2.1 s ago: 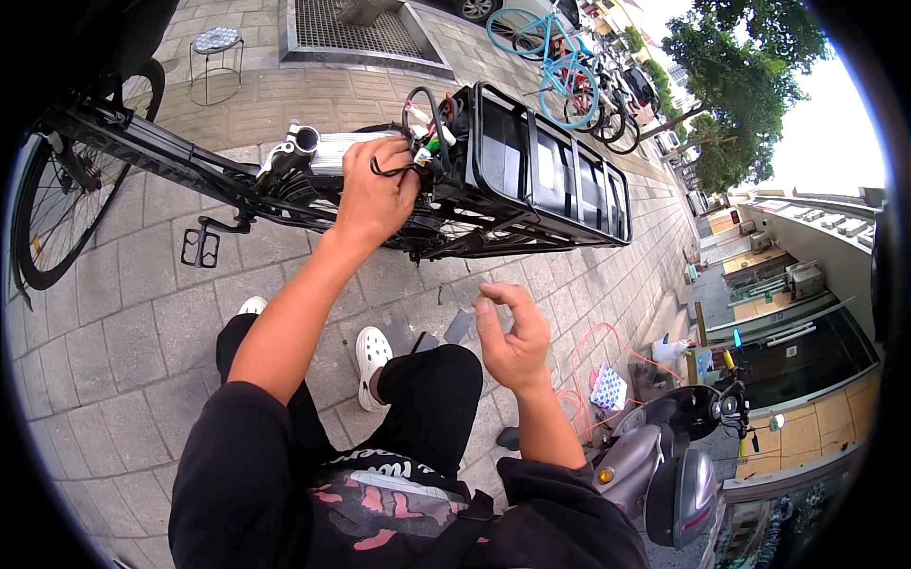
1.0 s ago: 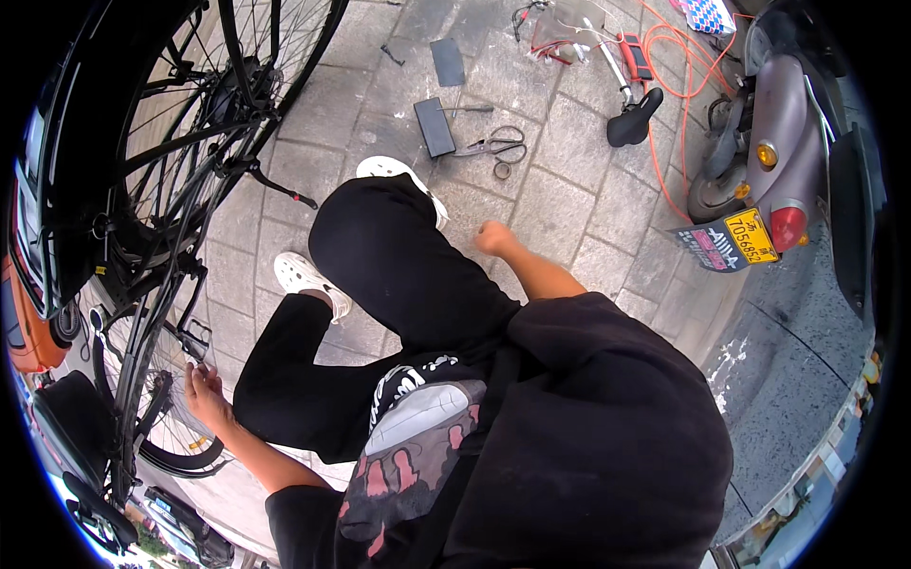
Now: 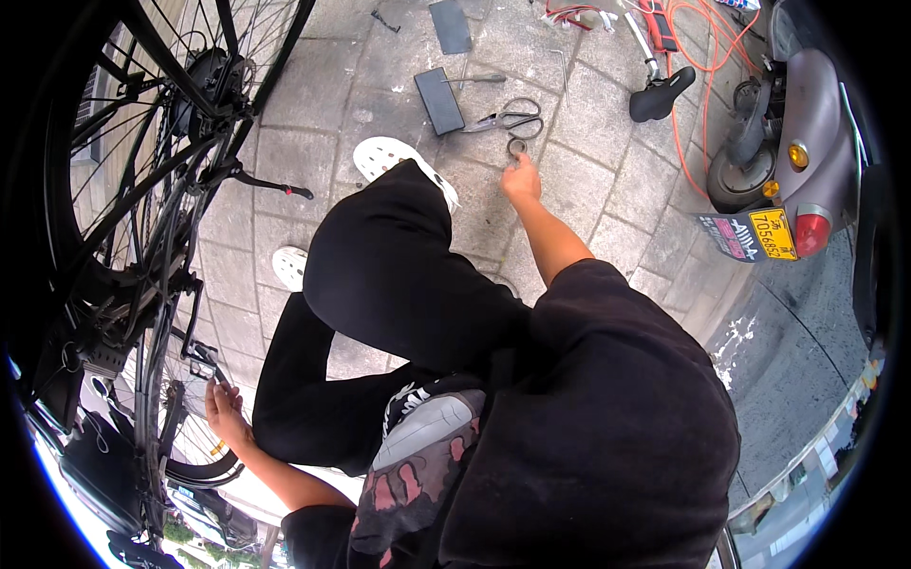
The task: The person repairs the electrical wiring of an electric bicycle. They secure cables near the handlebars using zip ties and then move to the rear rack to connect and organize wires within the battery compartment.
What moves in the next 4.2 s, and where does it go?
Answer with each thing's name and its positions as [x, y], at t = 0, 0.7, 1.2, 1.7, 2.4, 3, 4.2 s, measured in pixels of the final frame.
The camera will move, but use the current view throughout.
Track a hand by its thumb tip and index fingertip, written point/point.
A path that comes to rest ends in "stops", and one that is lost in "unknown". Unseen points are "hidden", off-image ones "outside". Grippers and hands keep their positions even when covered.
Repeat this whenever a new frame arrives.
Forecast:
roll of black electrical tape: [515, 147] [515, 147] [503, 158] [446, 116] [235, 480] [234, 477] [265, 446]
left hand: [215, 387]/[212, 377] [414, 322]/[404, 305] [402, 332]/[396, 320] [343, 252]/[335, 247] [287, 396]/[261, 396] [285, 412]/[256, 415] [296, 400]/[277, 398]
right hand: [508, 166]/[515, 160] [522, 166]/[528, 158] [507, 161]/[518, 167] [452, 103]/[464, 94] [280, 404]/[249, 401] [273, 409]/[260, 426] [299, 386]/[280, 407]

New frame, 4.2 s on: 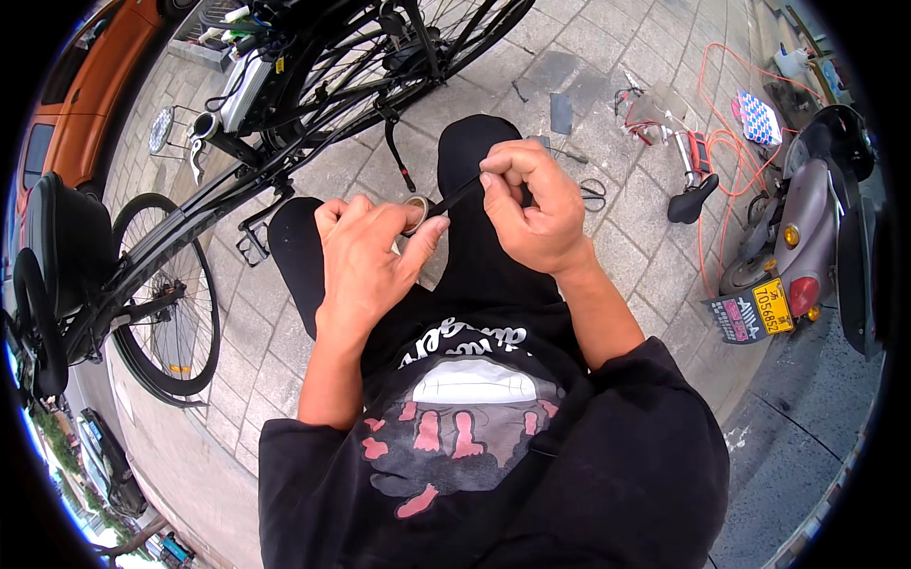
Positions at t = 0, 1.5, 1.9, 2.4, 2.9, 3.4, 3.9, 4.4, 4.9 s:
roll of black electrical tape: [414, 215] [381, 106] [373, 116] [530, 193] outside outside stops
strip of black electrical tape: [455, 198] hidden hidden [619, 99] [643, 160] [652, 151] [577, 90] [356, 37] outside
left hand: [434, 228]/[417, 218] [379, 180]/[409, 120] [376, 160]/[395, 127] [525, 236]/[536, 218] outside outside [160, 156]/[157, 136] [190, 23]/[208, 7] outside
right hand: [488, 179]/[489, 163] [413, 161]/[419, 96] [424, 153]/[425, 132] [630, 89]/[621, 83] [645, 168]/[640, 155] [652, 163]/[650, 145] [585, 106]/[581, 62] [363, 56]/outside [291, 8]/outside

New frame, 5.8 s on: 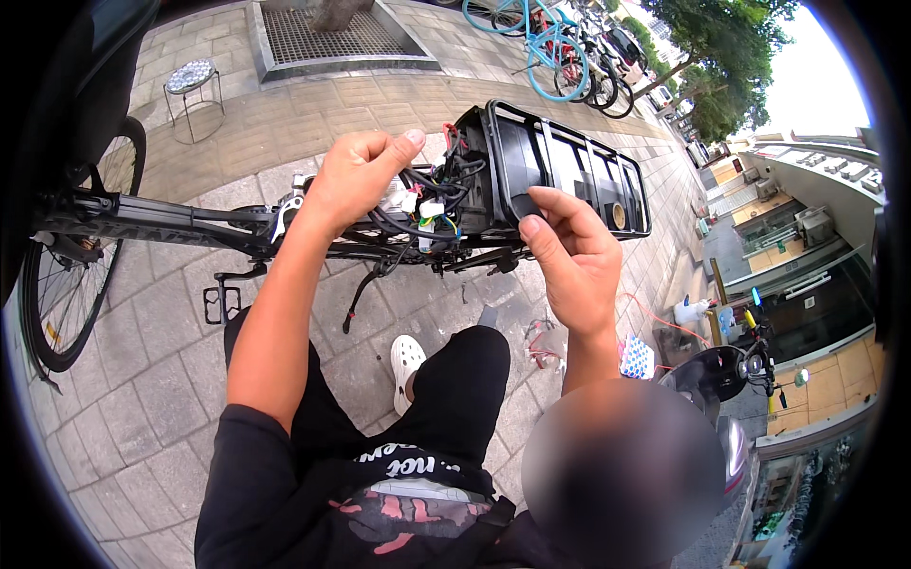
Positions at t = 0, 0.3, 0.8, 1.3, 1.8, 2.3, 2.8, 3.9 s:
strip of black electrical tape: [524, 206] [522, 204] [523, 198] [521, 150] [422, 110] [423, 137] [437, 167] [432, 137]
bundle of wires with connectors: [424, 199] [431, 197] [429, 198] [431, 199] [427, 203] [424, 196] [419, 218] [423, 204]
left hand: [419, 141]/[404, 174] [415, 163]/[397, 179] [405, 180]/[431, 130] [434, 181]/[433, 122] [436, 158]/[435, 131] [428, 152]/[426, 124] [438, 182]/[448, 134] [427, 163]/[434, 107]
right hand: [526, 226]/[531, 195] [525, 223]/[531, 191] [527, 216]/[530, 186] [527, 167]/[526, 142] [438, 115]/[422, 99] [440, 139]/[424, 129] [461, 172]/[443, 157] [443, 134]/[434, 128]

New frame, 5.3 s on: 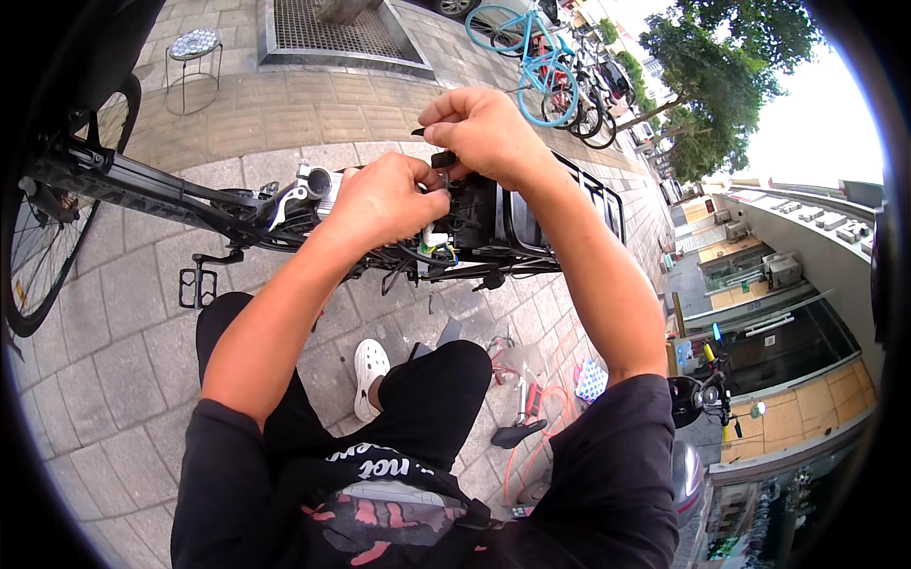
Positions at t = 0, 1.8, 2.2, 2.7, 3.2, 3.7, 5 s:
strip of black electrical tape: [438, 154] [441, 192] [440, 198] [440, 197] [445, 194] [444, 194] [442, 184]
right hand: [429, 133]/[425, 125] [454, 198]/[446, 177] [457, 199]/[449, 180] [458, 205]/[450, 181] [459, 204]/[457, 184] [463, 198]/[459, 184] [455, 181]/[440, 168]

